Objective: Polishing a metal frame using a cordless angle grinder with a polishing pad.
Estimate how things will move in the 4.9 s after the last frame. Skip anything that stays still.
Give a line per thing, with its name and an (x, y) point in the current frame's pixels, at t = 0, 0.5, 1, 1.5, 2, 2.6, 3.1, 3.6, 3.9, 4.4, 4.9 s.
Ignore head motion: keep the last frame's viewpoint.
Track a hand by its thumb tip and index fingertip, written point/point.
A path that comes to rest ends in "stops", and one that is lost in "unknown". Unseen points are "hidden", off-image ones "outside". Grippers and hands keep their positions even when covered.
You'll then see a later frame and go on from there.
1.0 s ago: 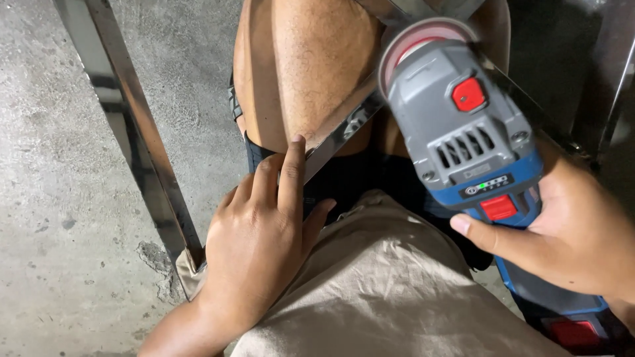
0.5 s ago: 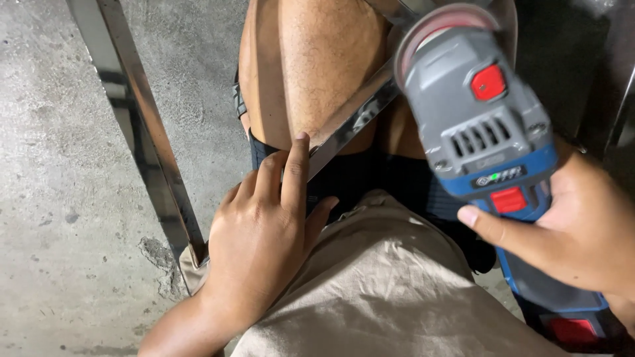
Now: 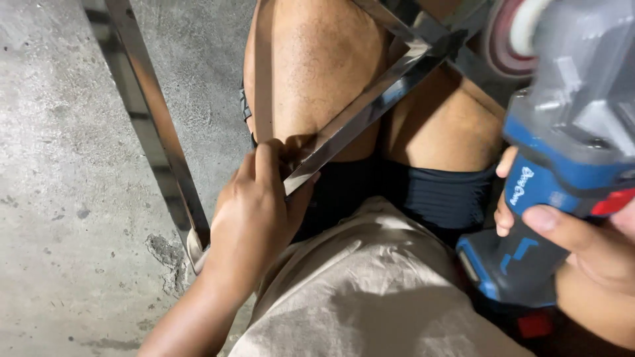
blue and gray cordless angle grinder: (561, 169) (593, 167) (521, 158) (492, 170) (492, 171) (500, 167) (487, 180) (471, 193) (496, 173) (489, 181) (470, 193)
shiny steel tube frame: (352, 119) (353, 108) (348, 106) (348, 117) (348, 121) (350, 122) (346, 126) (344, 131) (349, 126) (346, 130) (344, 134)
left hand: (307, 176)/(285, 146) (301, 177)/(272, 154) (305, 170)/(283, 148) (307, 175)/(281, 151) (310, 169)/(283, 153) (324, 171)/(286, 150) stops
right hand: (535, 219)/(515, 158) (557, 231)/(605, 122) (478, 207)/(492, 137) (463, 221)/(476, 155) (467, 223)/(472, 167) (474, 220)/(478, 155) (466, 232)/(469, 160) (457, 241)/(456, 158) (474, 222)/(479, 157) (467, 230)/(468, 161) (457, 241)/(452, 154)

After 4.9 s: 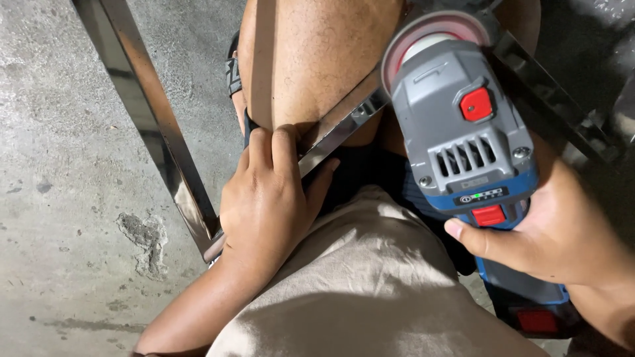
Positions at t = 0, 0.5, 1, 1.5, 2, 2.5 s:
blue and gray cordless angle grinder: (479, 185) (604, 195) (620, 166) (627, 141) (631, 138) (585, 138)
shiny steel tube frame: (347, 119) (354, 102) (359, 97) (346, 101) (345, 88) (342, 91)
left hand: (327, 159)/(288, 134) (312, 160)/(289, 135) (261, 163)/(237, 150) (193, 133)/(193, 129) (195, 151)/(188, 139) (198, 148)/(194, 133)
right hand: (462, 235)/(462, 144) (630, 224)/(617, 129) (601, 209)/(570, 133) (588, 194)/outside (575, 196)/outside (503, 192)/(561, 122)

